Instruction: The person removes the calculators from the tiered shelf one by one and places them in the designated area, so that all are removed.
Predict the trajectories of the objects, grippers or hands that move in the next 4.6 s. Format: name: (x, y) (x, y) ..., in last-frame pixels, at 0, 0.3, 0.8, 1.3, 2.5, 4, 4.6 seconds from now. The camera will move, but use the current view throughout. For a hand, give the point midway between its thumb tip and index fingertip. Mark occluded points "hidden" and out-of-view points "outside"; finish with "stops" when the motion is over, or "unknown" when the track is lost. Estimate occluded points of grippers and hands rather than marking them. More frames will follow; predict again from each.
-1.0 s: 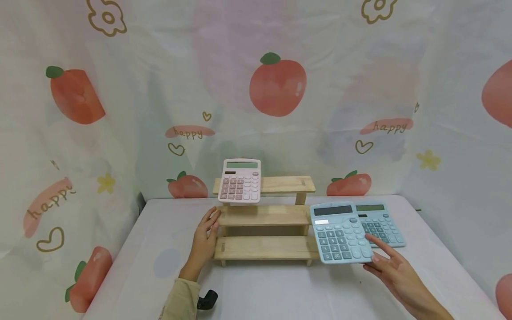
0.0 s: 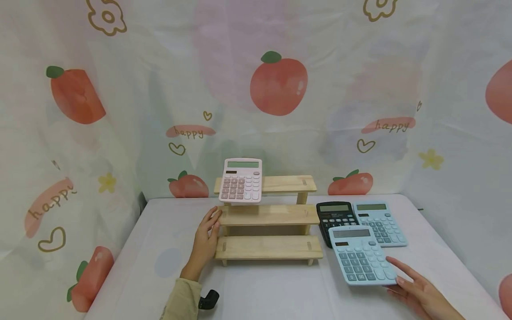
light blue calculator: (362, 255) (362, 263) (361, 268) (362, 269) stops
right hand: (399, 266) (399, 273) (397, 277) (396, 277) (395, 258) (319, 221) (292, 216)

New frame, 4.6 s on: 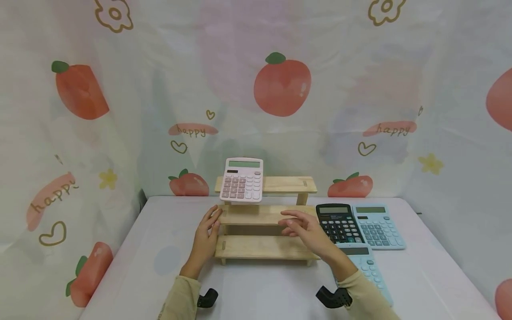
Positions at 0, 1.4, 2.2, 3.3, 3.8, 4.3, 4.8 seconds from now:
pink calculator: (242, 180) (242, 180) (242, 180) (252, 186) (263, 191) (268, 197) (278, 205)
right hand: (292, 216) (268, 190) (267, 190) (280, 196) (291, 200) (297, 207) (307, 214)

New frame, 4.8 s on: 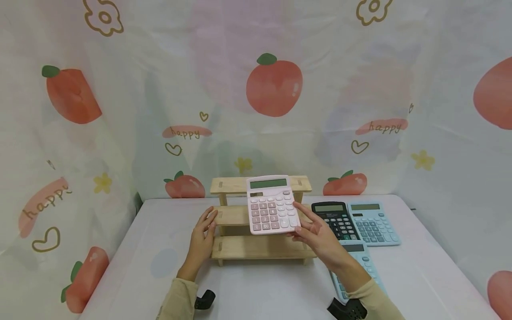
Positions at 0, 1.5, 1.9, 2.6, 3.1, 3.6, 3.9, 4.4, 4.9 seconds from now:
pink calculator: (273, 204) (309, 223) (320, 224) (337, 228) (351, 229) (365, 232) (375, 234) (390, 243) (402, 250)
right hand: (302, 213) (340, 232) (351, 233) (370, 236) (386, 241) (401, 242) (413, 245) (428, 255) (438, 262)

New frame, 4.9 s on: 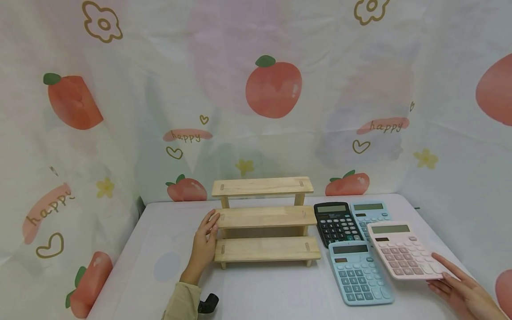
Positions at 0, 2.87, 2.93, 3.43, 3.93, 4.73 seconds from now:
pink calculator: (406, 250) (406, 267) stops
right hand: (444, 262) (443, 271) stops

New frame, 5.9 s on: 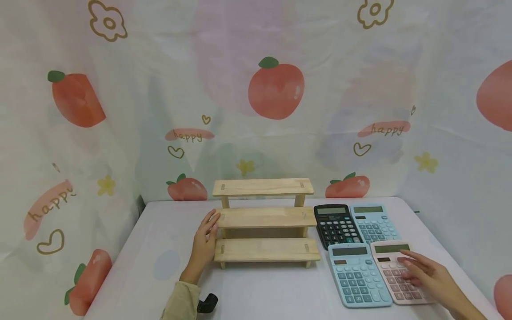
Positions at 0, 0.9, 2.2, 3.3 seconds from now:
right hand: (409, 252) (378, 237) (341, 218) (316, 211)

